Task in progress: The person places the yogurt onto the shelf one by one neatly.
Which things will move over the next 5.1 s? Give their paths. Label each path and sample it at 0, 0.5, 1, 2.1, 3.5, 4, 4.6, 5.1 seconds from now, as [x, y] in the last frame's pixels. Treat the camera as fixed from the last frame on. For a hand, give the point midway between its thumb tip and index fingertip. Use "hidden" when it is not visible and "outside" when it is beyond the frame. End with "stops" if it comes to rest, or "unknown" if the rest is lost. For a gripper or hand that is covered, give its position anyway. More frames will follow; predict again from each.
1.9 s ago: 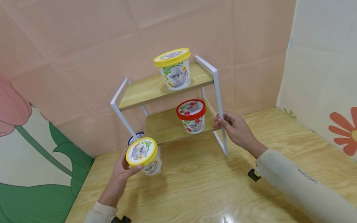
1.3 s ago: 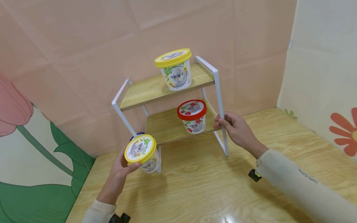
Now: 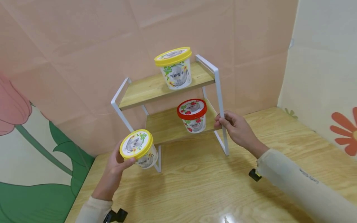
yellow-lidded yogurt cup: [139, 149] [137, 147] [135, 144] [132, 137] [121, 119] [122, 114] [124, 106] [124, 97]
left hand: [141, 146] [137, 143] [135, 140] [131, 132] [120, 114] [123, 108] [122, 101] [122, 92]

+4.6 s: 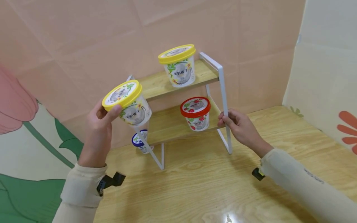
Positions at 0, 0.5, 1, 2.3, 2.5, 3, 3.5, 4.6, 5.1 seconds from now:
yellow-lidded yogurt cup: [128, 103] [128, 95] [129, 89] [137, 83] [138, 82] [140, 80] stops
left hand: [126, 99] [126, 90] [126, 84] [138, 74] [138, 73] [138, 71] [137, 69] [128, 94] [126, 120]

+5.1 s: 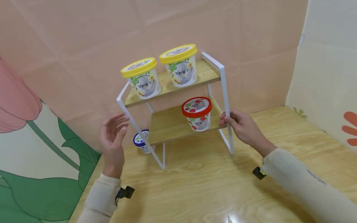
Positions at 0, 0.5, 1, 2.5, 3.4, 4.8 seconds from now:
blue-lidded yogurt cup: [144, 141] [144, 141] [144, 140] [145, 140] [144, 143] [146, 148]
left hand: [127, 120] [138, 137] [144, 139] [146, 139] [152, 141] [154, 145]

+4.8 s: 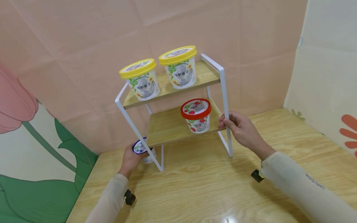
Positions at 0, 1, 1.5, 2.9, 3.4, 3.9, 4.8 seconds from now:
blue-lidded yogurt cup: [144, 151] [144, 154] [145, 156] [147, 160] [146, 161] [145, 164] [144, 169]
left hand: [152, 147] [153, 152] [153, 154] [153, 158] [151, 160] [149, 163] [147, 169]

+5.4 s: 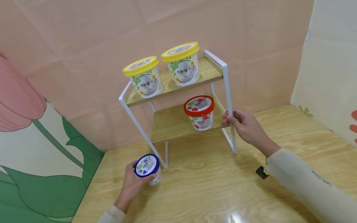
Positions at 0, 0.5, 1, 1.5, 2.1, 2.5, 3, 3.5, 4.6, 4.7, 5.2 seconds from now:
blue-lidded yogurt cup: [148, 169] [150, 172] [152, 173] [159, 174] [168, 171] [170, 170] [174, 167] [182, 167] stops

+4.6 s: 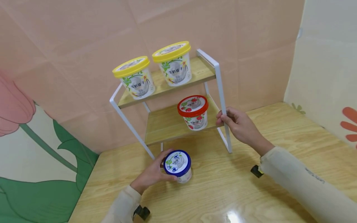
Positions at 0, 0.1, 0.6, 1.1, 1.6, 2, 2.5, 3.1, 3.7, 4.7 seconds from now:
blue-lidded yogurt cup: [178, 166] [178, 166] [178, 167] [179, 168] [180, 168] [178, 167] [169, 159] [164, 152] [163, 148] [158, 139]
left hand: [182, 163] [182, 163] [184, 165] [183, 165] [184, 167] [182, 165] [174, 157] [168, 150] [166, 145] [161, 134]

